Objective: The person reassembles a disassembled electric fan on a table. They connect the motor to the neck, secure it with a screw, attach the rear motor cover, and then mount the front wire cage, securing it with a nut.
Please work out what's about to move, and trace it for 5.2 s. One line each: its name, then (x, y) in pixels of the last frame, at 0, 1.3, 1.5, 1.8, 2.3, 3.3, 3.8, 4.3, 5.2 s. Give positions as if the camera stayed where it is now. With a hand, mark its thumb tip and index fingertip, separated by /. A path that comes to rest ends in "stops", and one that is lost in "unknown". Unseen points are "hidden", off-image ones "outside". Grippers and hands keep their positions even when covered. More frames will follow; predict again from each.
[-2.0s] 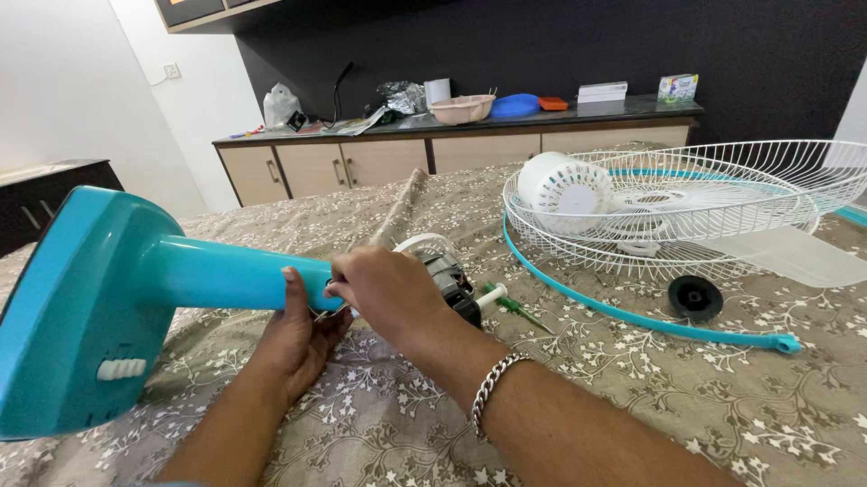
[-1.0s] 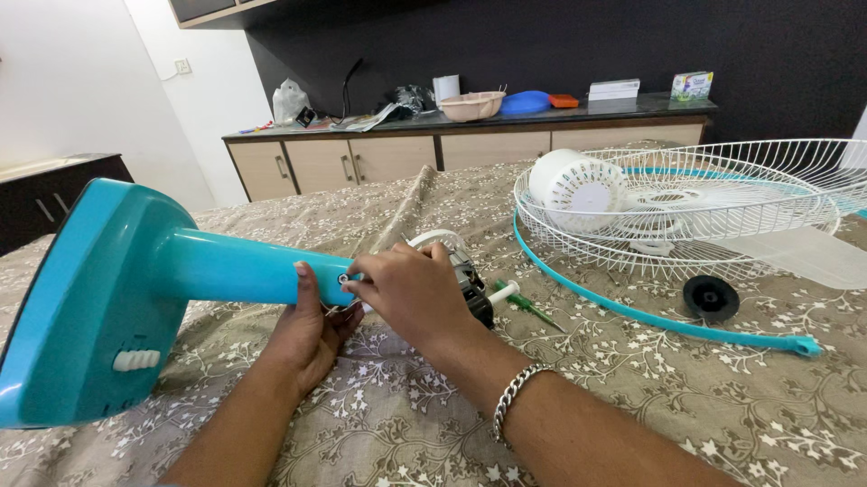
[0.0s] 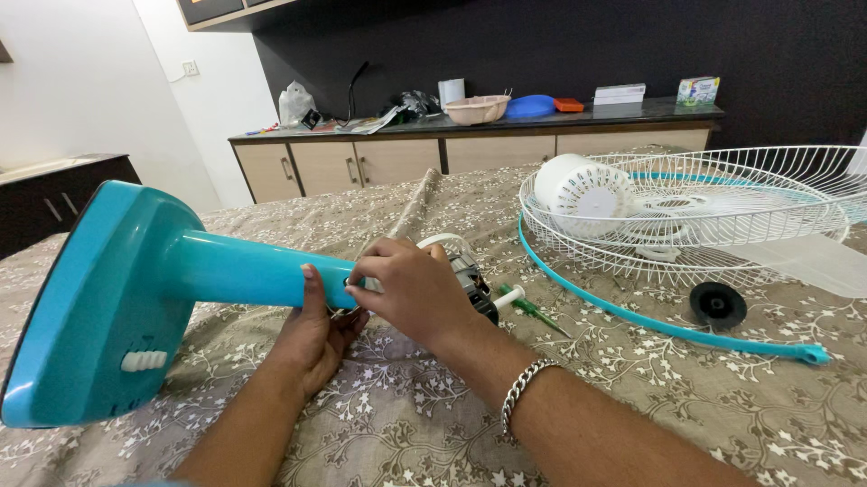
right hand: (352, 294)/(363, 290) (343, 300)/(366, 273) (352, 294)/(374, 270) (341, 300)/(368, 272) (352, 293)/(358, 260) (351, 295)/(352, 261) (350, 291)/(352, 259) (337, 305)/(360, 266) (325, 305)/(354, 267)

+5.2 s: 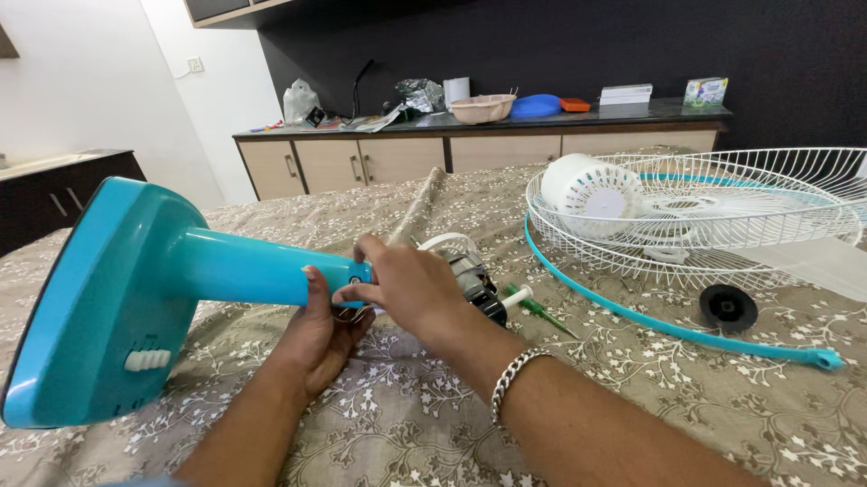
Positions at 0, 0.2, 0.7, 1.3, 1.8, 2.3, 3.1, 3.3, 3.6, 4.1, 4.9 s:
teal fan stand with attached motor: (190, 265) (192, 265) (192, 267) (192, 266) (196, 266) (193, 264) (223, 269) (218, 271) (219, 269) (206, 273) (245, 249)
left hand: (305, 268)/(354, 275) (303, 272)/(351, 279) (304, 273)/(352, 276) (296, 273)/(349, 278) (297, 275)/(346, 281) (293, 273)/(346, 278) (323, 261)/(353, 285) (314, 258)/(351, 288) (295, 264)/(337, 267) (300, 256)/(319, 261) (341, 239)/(302, 276)
right hand: (334, 302)/(362, 263) (356, 295)/(357, 262) (335, 291)/(368, 264) (351, 293)/(359, 261) (358, 286)/(356, 259) (343, 282)/(356, 260) (383, 235)/(402, 227) (392, 287)/(408, 258) (392, 276)/(419, 242) (391, 266)/(426, 240) (404, 249)/(439, 240)

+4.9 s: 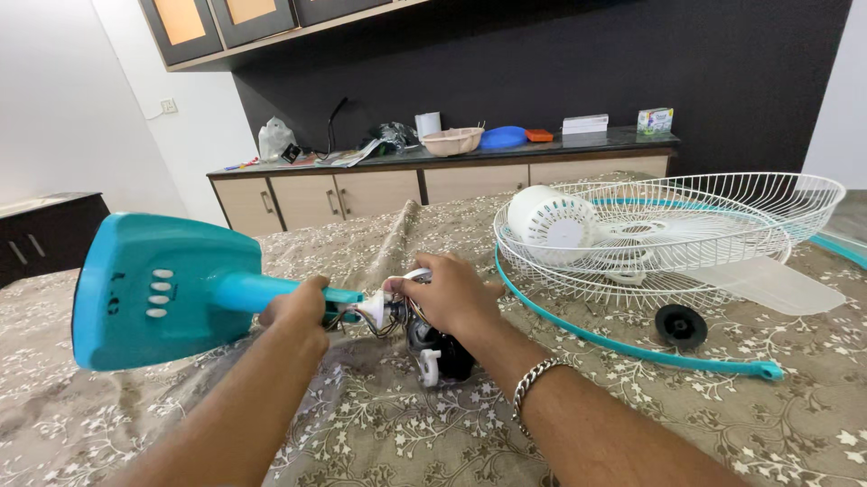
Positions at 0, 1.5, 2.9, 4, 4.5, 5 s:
teal fan stand with attached motor: (228, 292) (209, 332) stops
green-handled screwdriver: hidden hidden (451, 223) (362, 300) (351, 293) (349, 307)
left hand: (323, 278)/(285, 315) (315, 312)/(275, 324) (291, 313)/(309, 316) (318, 312)/(339, 317) stops
right hand: (384, 287)/(418, 275) (366, 298)/(379, 291) (444, 235)/(448, 236) (358, 308)/(363, 291) (349, 307)/(340, 266) (343, 325)/(323, 284)

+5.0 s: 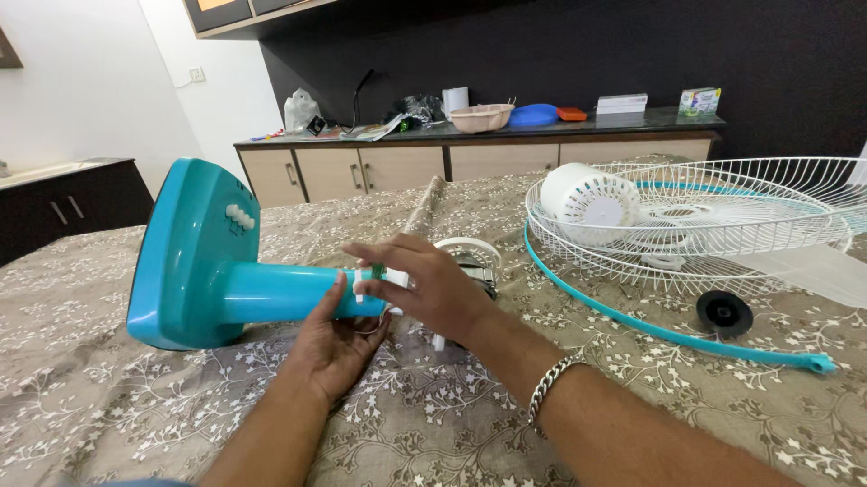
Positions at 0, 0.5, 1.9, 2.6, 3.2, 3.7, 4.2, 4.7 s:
green-handled screwdriver: (377, 273) (372, 274) (376, 260) (372, 250) (371, 256) (371, 254) (366, 263) (382, 253)
right hand: (368, 292)/(350, 249) (374, 290)/(350, 254) (362, 268)/(344, 226) (380, 261)/(350, 220) (364, 268)/(345, 235) (369, 267)/(347, 229) (360, 279)/(343, 223) (365, 266)/(354, 232)

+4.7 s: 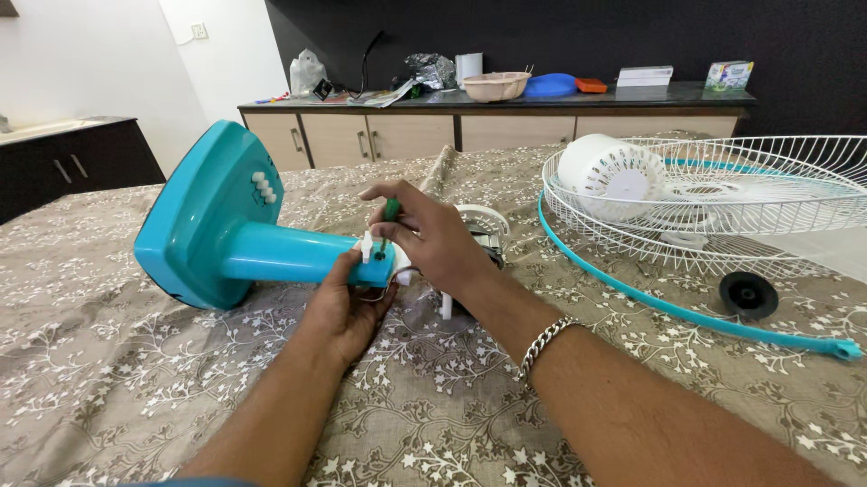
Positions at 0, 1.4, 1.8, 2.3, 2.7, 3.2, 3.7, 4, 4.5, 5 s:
green-handled screwdriver: (389, 219) (392, 218) (402, 212) (396, 198) (532, 183) (554, 265) (571, 269) stops
white plastic rear motor cover: (610, 176) (610, 176) (610, 176) (610, 176) (610, 176) (610, 176) (610, 176) (603, 169) (572, 41) (421, 175)
left hand: (355, 251)/(371, 250) (352, 249)/(366, 252) (354, 251)/(367, 252) (350, 247)/(361, 248) (348, 245)/(353, 249) (342, 242)/(344, 246) (341, 240)/(348, 246) (342, 241)/(349, 246) (311, 248)/(278, 264) (370, 172)/(345, 162)
right hand: (372, 231)/(362, 195) (378, 240)/(360, 193) (377, 236)/(377, 199) (373, 218)/(387, 166) (498, 196)/(495, 176) (525, 241)/(535, 230) (577, 139)/(654, 100) (575, 164)/(654, 137) (613, 18)/(570, 82) (505, 152)/(447, 217)

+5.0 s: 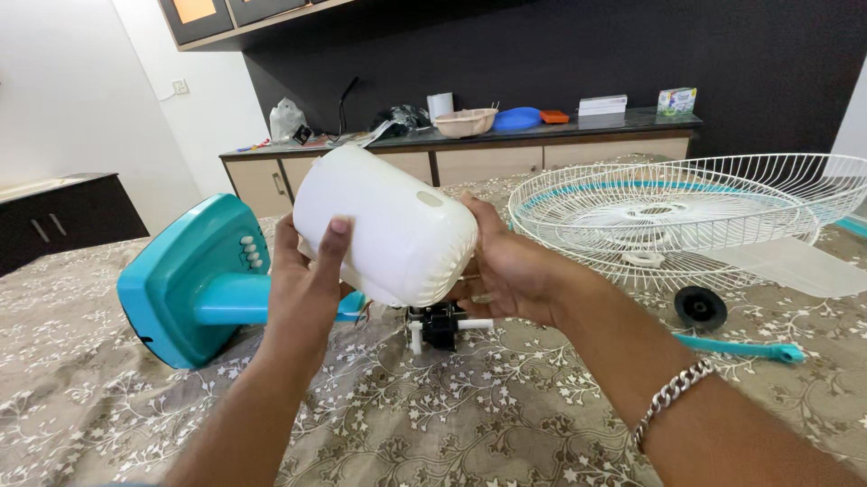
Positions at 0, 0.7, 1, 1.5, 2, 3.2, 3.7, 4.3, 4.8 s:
teal fan stand with attached motor: (215, 299) (215, 299) (215, 300) (201, 302) (181, 301) (110, 233) (163, 324) (155, 313) (139, 295)
white plastic rear motor cover: (383, 226) (503, 202) (514, 233) (559, 270) (550, 265) (413, 294) (411, 284) (415, 290) (412, 262)
left hand: (342, 221)/(321, 212) (314, 289)/(313, 298) (347, 279)/(369, 295) (341, 271)/(370, 278) (303, 240)/(330, 242) (319, 234)/(315, 238) (291, 253)/(308, 269) (280, 242)/(305, 257) (290, 237)/(311, 251)
right hand: (466, 195)/(420, 255) (537, 206)/(520, 219) (562, 219)/(538, 249) (593, 232)/(588, 277) (586, 250)/(579, 241) (434, 301)/(435, 295) (424, 322)/(458, 258) (437, 338)/(458, 270) (427, 307)/(447, 258)

